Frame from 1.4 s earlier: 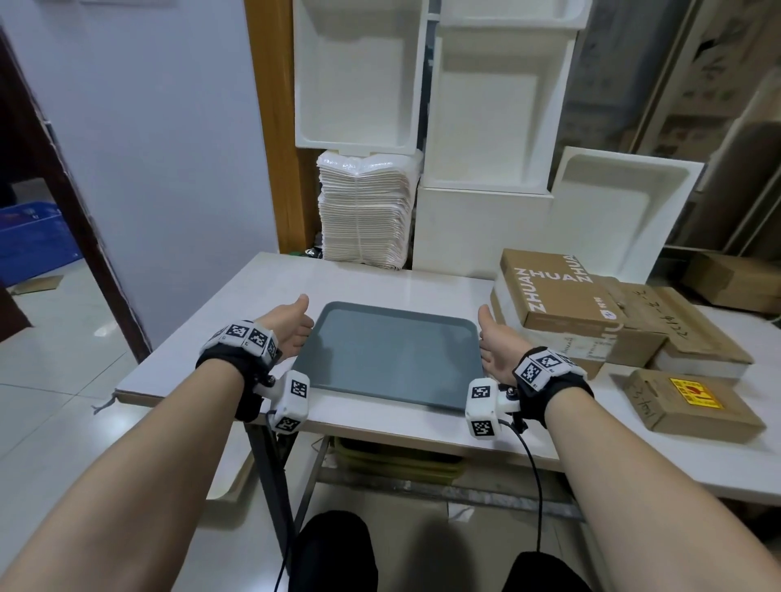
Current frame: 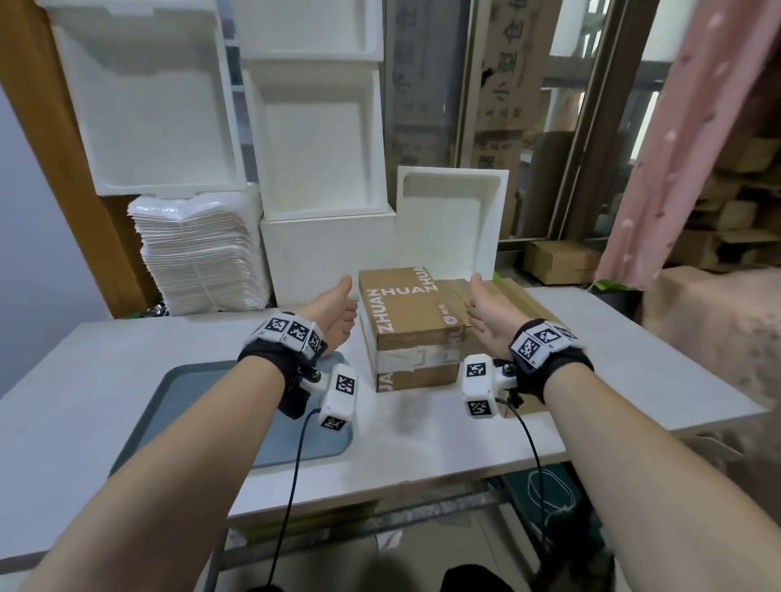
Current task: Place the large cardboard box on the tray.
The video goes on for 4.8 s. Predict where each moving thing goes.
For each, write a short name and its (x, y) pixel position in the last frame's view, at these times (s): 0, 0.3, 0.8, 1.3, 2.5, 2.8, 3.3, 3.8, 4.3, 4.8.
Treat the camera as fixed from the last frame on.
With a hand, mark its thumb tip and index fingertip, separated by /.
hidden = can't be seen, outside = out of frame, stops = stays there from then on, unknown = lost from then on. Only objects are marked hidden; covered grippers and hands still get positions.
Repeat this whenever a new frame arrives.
large ZHUAN cardboard box: (410, 323) (412, 325) (406, 326) (351, 318) (267, 348) (262, 346) (274, 341) (260, 334) (239, 350) (236, 360)
left hand: (347, 275)/(356, 303) (364, 288)/(386, 308) (359, 276)/(387, 308) (293, 265)/(333, 301) (187, 287)/(219, 329) (200, 268)/(224, 304) (213, 258)/(248, 289) (159, 262)/(202, 294) (118, 300)/(170, 331) (116, 310)/(151, 347)
right hand: (470, 267)/(471, 296) (459, 276)/(451, 309) (448, 274)/(438, 304) (395, 263)/(380, 298) (291, 347)/(298, 335) (279, 371)/(291, 325) (295, 374)/(300, 313) (320, 345)/(316, 298) (330, 337)/(330, 298) (329, 334)/(344, 321)

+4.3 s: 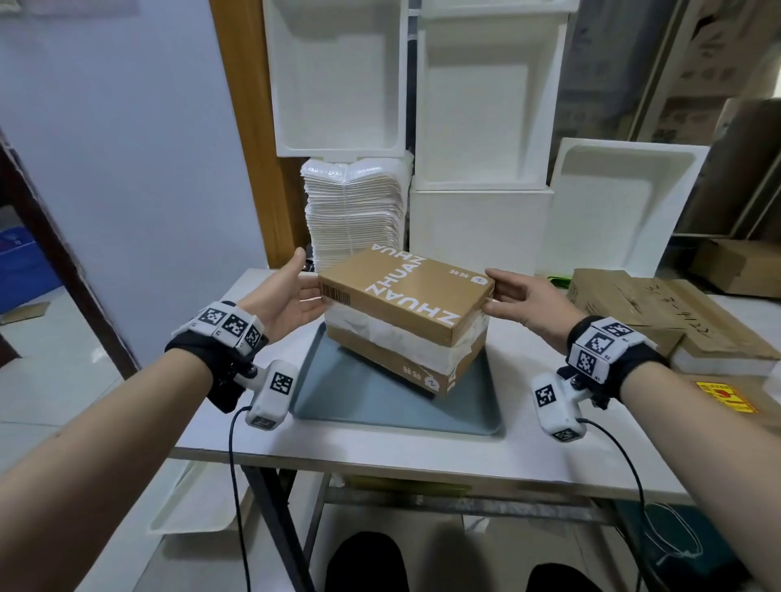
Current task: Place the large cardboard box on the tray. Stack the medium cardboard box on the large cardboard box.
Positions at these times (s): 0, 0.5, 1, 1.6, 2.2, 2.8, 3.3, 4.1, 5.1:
large ZHUAN cardboard box: (405, 314) (399, 322) (400, 321) (400, 334) (400, 336) (399, 340) (386, 341) stops
left hand: (306, 251)/(338, 286) (302, 261)/(317, 297) (313, 255)/(351, 289) (317, 271)/(356, 311) (320, 282)/(365, 315) (316, 289)/(362, 325) (315, 265)/(342, 302) (536, 220)/(523, 258) (713, 300)/(683, 340)
right hand: (487, 315)/(487, 275) (485, 311)/(494, 301) (487, 282)/(454, 302) (481, 271)/(446, 305) (486, 280)/(451, 308) (478, 280)/(452, 317) (511, 290)/(504, 319) (702, 287)/(648, 333) outside/(774, 338)

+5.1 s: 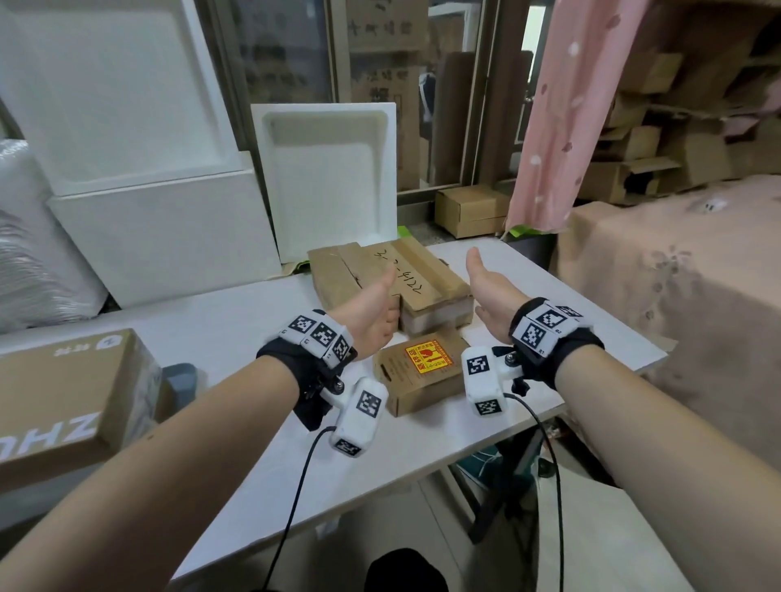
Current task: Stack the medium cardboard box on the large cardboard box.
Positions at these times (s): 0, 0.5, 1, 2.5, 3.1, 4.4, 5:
medium cardboard box marked 3-3-4122: (421, 283) (416, 283) (421, 268) outside outside outside outside
left hand: (394, 266)/(398, 306) (398, 269)/(394, 307) (400, 248)/(409, 283) outside outside outside outside
right hand: (473, 247)/(470, 280) (463, 253)/(459, 293) (472, 243)/(463, 275) outside/(14, 299) outside/(39, 344) (10, 386)/(3, 335) (38, 355)/(79, 302)

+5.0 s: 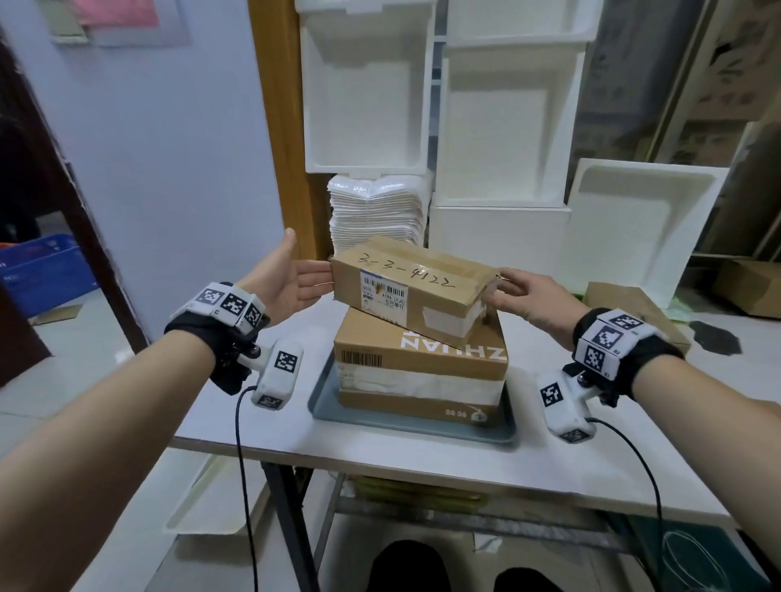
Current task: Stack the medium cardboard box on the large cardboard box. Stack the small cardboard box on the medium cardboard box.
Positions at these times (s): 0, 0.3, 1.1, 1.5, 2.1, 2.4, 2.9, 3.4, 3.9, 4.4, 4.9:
medium cardboard box marked 3-3-4122: (412, 288) (414, 288) (419, 286) (424, 294) (423, 302) (421, 301) (421, 302) (424, 310) stops
left hand: (294, 232)/(330, 272) (306, 226)/(332, 264) (330, 226)/(366, 267) (331, 243)/(369, 279) (326, 249)/(365, 284) (324, 250)/(365, 285) (330, 251)/(370, 286) (367, 162)/(373, 209) (596, 183)/(597, 236) (641, 257)/(610, 288) (633, 293)/(635, 319)
right hand: (480, 300)/(486, 275) (511, 264)/(513, 281) (506, 240)/(479, 274) (513, 244)/(476, 277) (511, 254)/(474, 287) (514, 258)/(471, 287) (511, 256)/(474, 288) (559, 259)/(545, 293) (689, 270)/(662, 298) (726, 282)/(701, 317) (694, 293)/(656, 328)

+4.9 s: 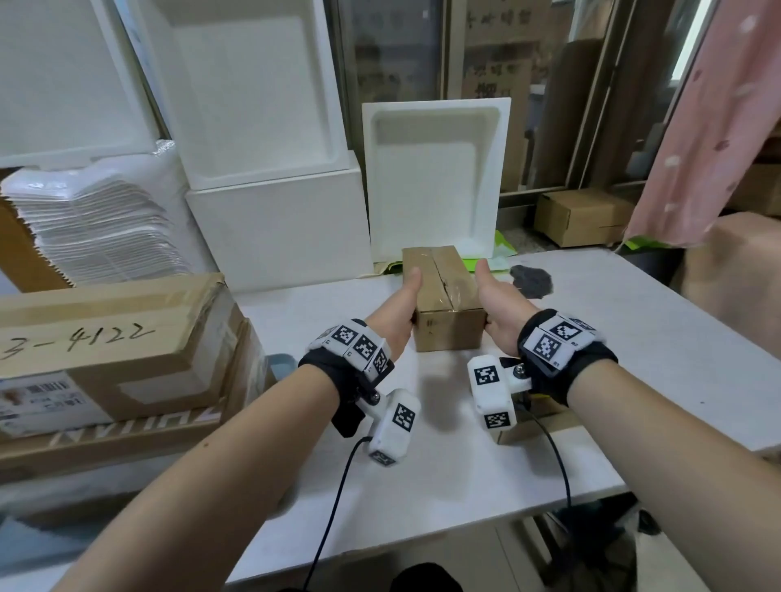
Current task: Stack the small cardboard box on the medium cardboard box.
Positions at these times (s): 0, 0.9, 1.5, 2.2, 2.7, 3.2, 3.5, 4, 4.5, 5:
small taped cardboard box with black print: (442, 297) (364, 211) outside (33, 294) (44, 287) (66, 280) (113, 267) (81, 246) (89, 270) (94, 267)
left hand: (417, 266)/(436, 289) (290, 124)/(373, 196) outside outside outside outside/(21, 221) outside/(36, 209) outside outside outside
right hand: (482, 251)/(470, 288) (435, 106)/(403, 175) outside/(63, 220) outside/(100, 243) outside/(85, 292) (29, 340)/(73, 299) (34, 335)/(74, 294) (115, 278)/(99, 235) (142, 278)/(155, 231) (109, 205)/(147, 246)

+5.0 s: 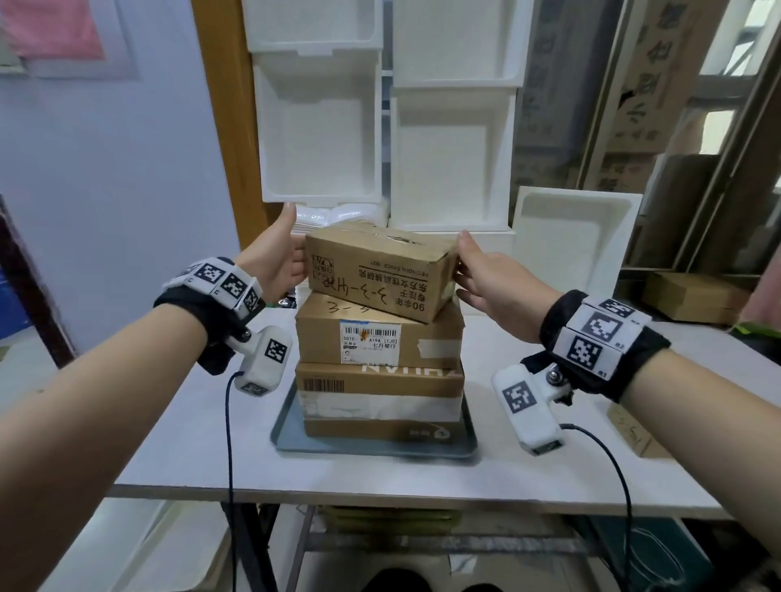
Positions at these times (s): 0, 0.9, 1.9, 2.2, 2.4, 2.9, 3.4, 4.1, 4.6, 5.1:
left hand: (291, 202)/(314, 247) (300, 203)/(341, 252) (293, 205)/(340, 254) (292, 164)/(302, 215) (323, 144)/(327, 188) (405, 116)/(395, 159) (306, 175)/(333, 226) (310, 200)/(351, 248) (321, 145)/(338, 198) (390, 130)/(377, 186)
right hand: (461, 235)/(441, 261) (448, 214)/(436, 256) (460, 227)/(436, 263) (490, 214)/(485, 251) (527, 222)/(520, 256) (616, 235)/(593, 269) (502, 212)/(488, 245) (459, 219)/(435, 256) (490, 206)/(485, 240) (549, 191)/(534, 229)

